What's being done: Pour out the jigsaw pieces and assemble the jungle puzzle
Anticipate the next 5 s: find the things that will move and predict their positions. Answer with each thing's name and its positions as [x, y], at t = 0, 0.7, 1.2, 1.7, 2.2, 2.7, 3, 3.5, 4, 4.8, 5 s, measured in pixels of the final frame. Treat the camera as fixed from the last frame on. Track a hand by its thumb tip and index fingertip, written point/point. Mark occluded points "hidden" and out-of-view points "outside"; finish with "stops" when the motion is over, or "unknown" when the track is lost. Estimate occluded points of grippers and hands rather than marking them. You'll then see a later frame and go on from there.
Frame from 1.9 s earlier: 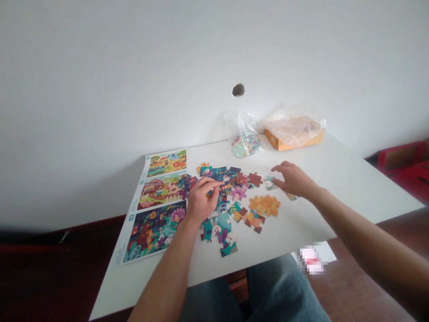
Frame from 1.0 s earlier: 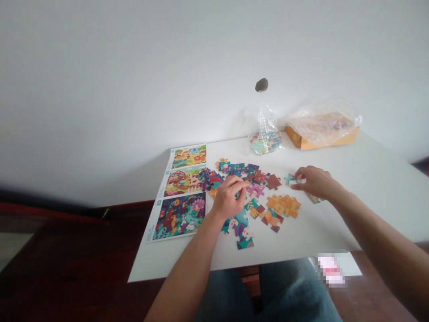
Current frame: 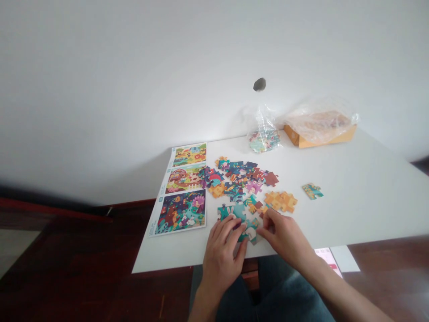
pale blue puzzle piece with orange back: [273, 199] [273, 199] [273, 199] [273, 199] [273, 199] [273, 199] [277, 193] [278, 189] [268, 192] stops
teal and pink puzzle piece with orange back: [282, 202] [282, 202] [282, 202] [282, 202] [282, 202] [282, 202] [285, 199] [289, 196] [292, 193] [282, 201] [282, 201]
turquoise puzzle piece with orange back: [290, 203] [290, 203] [290, 203] [290, 203] [290, 203] [290, 203] hidden hidden hidden [298, 186] [295, 185]
left hand: [243, 240]/[247, 226] [243, 239]/[248, 227] [241, 237]/[247, 228] [240, 240]/[250, 229] [240, 241]/[253, 230] [241, 242]/[253, 228] [240, 234]/[249, 225] [261, 193]/[264, 190] [255, 197]/[261, 193] [254, 201]/[261, 196] [254, 200]/[261, 196]
right hand: [261, 227]/[267, 231] [262, 235]/[257, 224] [259, 238]/[255, 228] [259, 239]/[255, 230] [260, 238]/[253, 228] [263, 222]/[256, 213] [278, 207]/[276, 193] [279, 191]/[281, 188] [290, 198]/[285, 182] [284, 187]/[282, 180] [290, 187]/[291, 175]

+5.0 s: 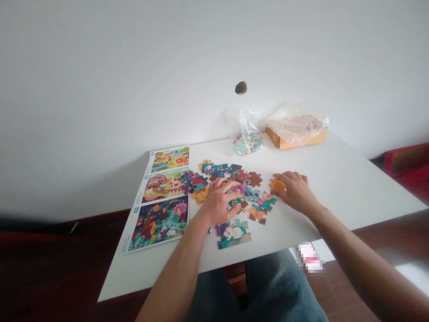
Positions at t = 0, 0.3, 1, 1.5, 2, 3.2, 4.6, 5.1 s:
brown puzzle piece: [254, 179] [254, 179] [254, 179] [254, 179] [257, 177] [263, 169] [264, 176] [264, 176]
left hand: [239, 203]/[246, 199] [238, 202]/[244, 198] [231, 191]/[235, 188] [226, 187]/[231, 185] [224, 184]/[228, 184] [222, 184]/[227, 184] [205, 182]/[196, 172] [204, 180]/[197, 171]
right hand: [273, 188]/[274, 176] [275, 184]/[275, 181] [274, 180]/[277, 180] [259, 184]/[263, 176] [254, 178]/[258, 173] [268, 164]/[265, 167] [227, 186]/[225, 182] [229, 185]/[228, 179]

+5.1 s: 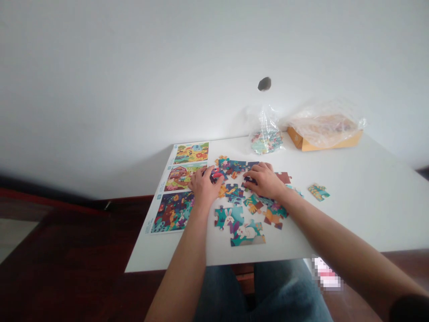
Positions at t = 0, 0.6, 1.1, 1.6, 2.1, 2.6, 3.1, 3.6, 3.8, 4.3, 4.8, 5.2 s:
navy puzzle piece with orange tail picture and orange back: hidden [219, 189] [226, 189] [230, 186] [230, 181] [213, 174] [220, 180] [215, 188] [219, 189] hidden hidden hidden
left hand: [220, 176]/[214, 167] [212, 178]/[210, 183] [223, 178]/[225, 181] [223, 175]/[224, 179] [230, 177]/[234, 177] [207, 170]/[208, 179] [211, 172]/[209, 188] [212, 176]/[207, 189] [219, 180]/[214, 190] [223, 177]/[224, 173] stops
right hand: [245, 183]/[244, 178] [231, 200]/[232, 195] [227, 199]/[228, 189] [232, 191]/[227, 179] [245, 183]/[237, 186] [238, 185]/[230, 187] [240, 182]/[228, 175] [239, 186]/[233, 186] [238, 185]/[232, 180] [238, 185]/[234, 181] [259, 170]/[252, 167] [262, 172]/[254, 170]

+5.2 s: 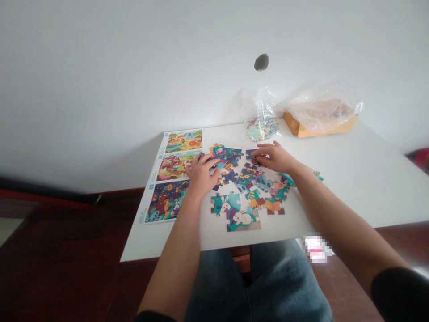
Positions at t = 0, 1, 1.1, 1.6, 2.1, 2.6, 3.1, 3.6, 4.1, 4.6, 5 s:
teal, white and purple puzzle piece with orange back: [217, 148] [214, 146] [214, 145] [220, 152] [222, 148] [214, 157] [219, 156] [223, 159] [239, 164] [277, 146] [277, 147]
dark blue and teal patterned puzzle piece: [219, 152] hidden hidden [230, 150] [235, 150] [248, 150] [273, 146] [262, 150] stops
left hand: [217, 168]/[220, 161] [219, 168]/[222, 162] [219, 169]/[222, 162] [221, 167]/[222, 160] [219, 165]/[220, 155] [209, 156]/[208, 157] [217, 157]/[212, 153] [221, 159]/[215, 153] [234, 168]/[231, 160] [230, 166]/[229, 159] [238, 176]/[243, 173]
right hand: [257, 158]/[250, 157] [209, 152]/[215, 142] [210, 145]/[215, 141] [242, 152]/[239, 152] [245, 156]/[244, 152] [254, 146]/[254, 140] [280, 147]/[277, 140] [261, 155]/[260, 153] [246, 163]/[243, 163] [282, 146]/[285, 149] [261, 163]/[257, 155]

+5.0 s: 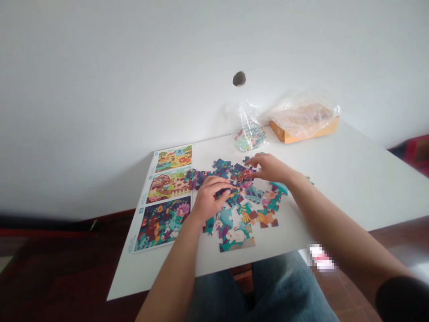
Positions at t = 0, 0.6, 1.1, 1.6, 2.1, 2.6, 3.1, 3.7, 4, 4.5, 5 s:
left hand: [229, 191]/[233, 187] [229, 193]/[237, 189] [230, 194]/[238, 190] [229, 190]/[239, 189] [230, 190]/[240, 186] [230, 190]/[240, 186] [233, 192]/[242, 187] [232, 190]/[239, 186] [233, 190]/[241, 189] [232, 189]/[241, 188] [230, 187]/[237, 184]
right hand: [251, 174]/[247, 165] [243, 177]/[242, 174] [244, 196]/[246, 189] [242, 209]/[243, 201] [240, 212]/[245, 199] [243, 209]/[246, 198] [243, 209]/[246, 200] [245, 190]/[248, 187] [250, 199]/[249, 192] [246, 201]/[244, 197] [236, 215]/[234, 216]

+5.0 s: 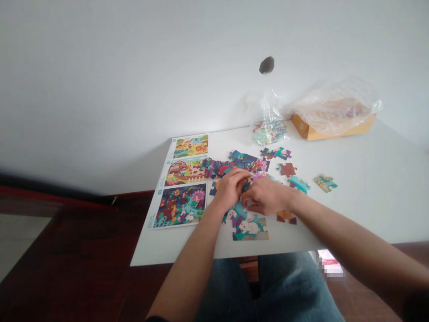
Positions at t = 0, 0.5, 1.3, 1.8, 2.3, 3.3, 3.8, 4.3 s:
brown puzzle piece: [287, 169] [287, 169] [287, 169] [287, 169] [287, 167] [254, 162] [244, 166] [258, 163]
left hand: [246, 178]/[253, 177] [244, 176]/[249, 173] [207, 168]/[210, 160] [222, 170]/[221, 163] [223, 171]/[223, 164] [234, 169]/[234, 162] [238, 170]/[239, 170] [225, 166]/[229, 164]
right hand: [250, 206]/[248, 208] [248, 208]/[240, 210] [238, 195]/[236, 181] [240, 193]/[238, 181] [283, 171]/[291, 164] [257, 162]/[263, 161] [248, 169]/[252, 169] [262, 161]/[260, 158]

